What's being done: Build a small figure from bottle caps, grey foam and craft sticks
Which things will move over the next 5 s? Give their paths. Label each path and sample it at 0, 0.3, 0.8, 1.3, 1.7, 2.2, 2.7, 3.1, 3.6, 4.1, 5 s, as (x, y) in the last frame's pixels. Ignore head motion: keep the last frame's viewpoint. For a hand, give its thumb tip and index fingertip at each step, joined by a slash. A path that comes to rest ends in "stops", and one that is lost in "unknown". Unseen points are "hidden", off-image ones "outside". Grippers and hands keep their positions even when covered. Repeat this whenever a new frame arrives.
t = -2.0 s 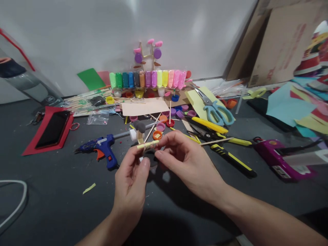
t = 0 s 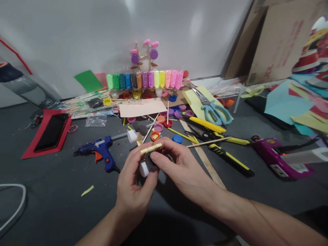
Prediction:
yellow stick bike figure with white cap wheels: (144, 147) (143, 146) (146, 147) (145, 146) (144, 145) (141, 144) (143, 147) (143, 147) (146, 147) (149, 151) (153, 166)
curved dark grey foam piece: (151, 163) (150, 162) (153, 164) (153, 162) (158, 152) (156, 161) (152, 162) (152, 160) (149, 159) (149, 159) (154, 165)
left hand: (154, 166)/(154, 147) (154, 165)/(154, 145) (155, 166)/(158, 147) (155, 165)/(156, 146) (152, 160)/(151, 145) (148, 165)/(150, 143) (148, 167)/(151, 147) (145, 162)/(151, 147) (143, 157)/(150, 147) (143, 150)/(153, 151) (165, 179)/(161, 157)
right hand: (151, 153)/(147, 154) (151, 154)/(147, 154) (152, 156)/(149, 152) (152, 154)/(148, 153) (156, 151)/(153, 150) (156, 154)/(148, 155) (150, 157)/(151, 155) (146, 156)/(152, 153) (149, 151)/(152, 157) (163, 149)/(151, 142) (166, 158)/(159, 164)

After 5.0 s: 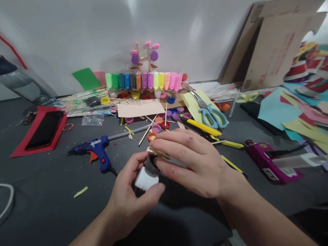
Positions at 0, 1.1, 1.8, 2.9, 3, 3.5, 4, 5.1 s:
yellow stick bike figure with white cap wheels: (150, 167) (148, 167) (147, 167) (151, 160) (153, 157) (156, 160) (150, 163) (149, 162)
curved dark grey foam piece: (151, 166) (153, 169) (156, 166) (154, 164) (155, 163) (155, 170) (151, 178) (149, 181)
left hand: (162, 181)/(158, 158) (156, 180)/(154, 158) (156, 181)/(152, 161) (143, 160)/(151, 153) (150, 158)/(154, 154) (155, 176)/(167, 169) (147, 180)/(152, 175) (144, 177)/(152, 177)
right hand: (163, 160)/(157, 165) (162, 160)/(158, 165) (162, 161)/(160, 164) (163, 162)/(160, 165) (164, 162)/(161, 164) (170, 174)/(161, 174) (166, 186)/(157, 186) (157, 178)/(153, 181)

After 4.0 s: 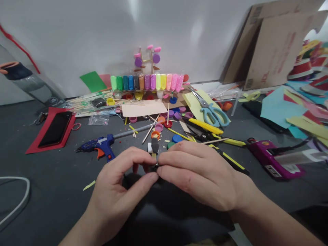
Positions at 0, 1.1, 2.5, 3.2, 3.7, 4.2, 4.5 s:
curved dark grey foam piece: (155, 168) (154, 171) (158, 172) (156, 172) (155, 166) (157, 183) (157, 183)
left hand: (151, 170)/(156, 165) (148, 169)/(156, 167) (152, 168)/(156, 165) (148, 161)/(149, 157) (157, 166)/(157, 160) (156, 171)/(157, 176) (158, 174)/(156, 178)
right hand: (169, 173)/(160, 175) (160, 168)/(157, 171) (161, 163)/(156, 164) (160, 164)/(156, 166) (162, 160)/(155, 161) (165, 179)/(157, 177) (164, 181)/(159, 178)

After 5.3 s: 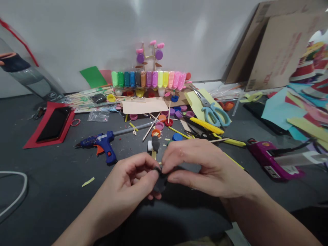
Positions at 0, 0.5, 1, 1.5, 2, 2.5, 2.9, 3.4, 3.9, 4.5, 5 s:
curved dark grey foam piece: (160, 181) (162, 181) (162, 183) (159, 173) (155, 171) (157, 182) (157, 179) (155, 173) (154, 169) (154, 170) (155, 168)
left hand: (160, 170)/(161, 175) (158, 172)/(167, 177) (160, 171)/(166, 180) (157, 163)/(157, 165) (153, 160)/(156, 157) (156, 172)/(155, 173) (155, 171)/(152, 172) (153, 168)/(150, 169) (149, 162)/(150, 161) (150, 162)/(149, 162) (153, 160)/(152, 160)
right hand: (166, 176)/(165, 177) (165, 175)/(159, 172) (164, 176)/(159, 173) (165, 165)/(161, 163) (157, 167)/(162, 167) (157, 181)/(163, 187) (155, 175)/(162, 184) (156, 167)/(165, 177) (156, 164)/(163, 174) (157, 165)/(163, 174) (157, 161)/(165, 170)

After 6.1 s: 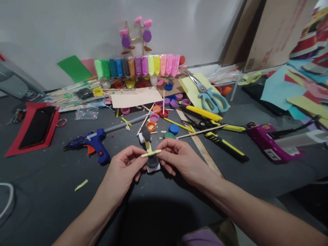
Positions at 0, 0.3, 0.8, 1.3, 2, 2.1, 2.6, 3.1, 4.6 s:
yellow stick bike figure with white cap wheels: (149, 149) (149, 150) (150, 150) (150, 150) (148, 151) (149, 153) (148, 168) (148, 198) (165, 172)
curved dark grey foam piece: (153, 162) (153, 163) (153, 162) (154, 163) (148, 165) (148, 167) (144, 180) (124, 176) (159, 133)
left hand: (151, 153)/(149, 156) (152, 154)/(148, 155) (145, 156)/(147, 153) (146, 165)/(152, 164) (151, 175)/(148, 157) (151, 174)/(148, 162) (152, 187)/(146, 171) (125, 200)/(127, 164) (153, 138)/(163, 139)
right hand: (152, 152)/(157, 153) (152, 152)/(156, 155) (159, 149)/(156, 151) (161, 158)/(152, 164) (160, 176)/(150, 166) (159, 175)/(150, 172) (163, 189)/(153, 188) (238, 163)/(209, 160) (167, 147)/(169, 139)

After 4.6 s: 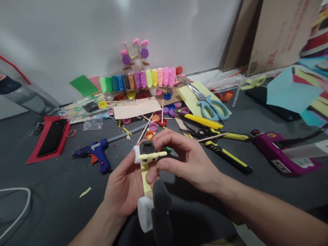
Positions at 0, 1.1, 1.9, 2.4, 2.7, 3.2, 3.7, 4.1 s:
yellow stick bike figure with white cap wheels: (150, 184) (153, 189) (159, 188) (156, 193) stops
curved dark grey foam piece: (147, 147) (154, 152) (160, 146) (154, 154) (155, 155) (159, 157) stops
left hand: (142, 152)/(150, 153) (146, 151)/(159, 152) (133, 163)/(128, 152) (142, 181)/(151, 168) (144, 180)/(149, 169) (148, 166)/(149, 169) (154, 168)/(149, 167) (150, 169)/(148, 165)
right hand: (154, 161)/(156, 153) (149, 172)/(148, 155) (153, 174)/(157, 160) (151, 195)/(159, 173) (151, 194)/(158, 174) (152, 191)/(160, 168) (150, 191)/(157, 168) (151, 190)/(157, 168)

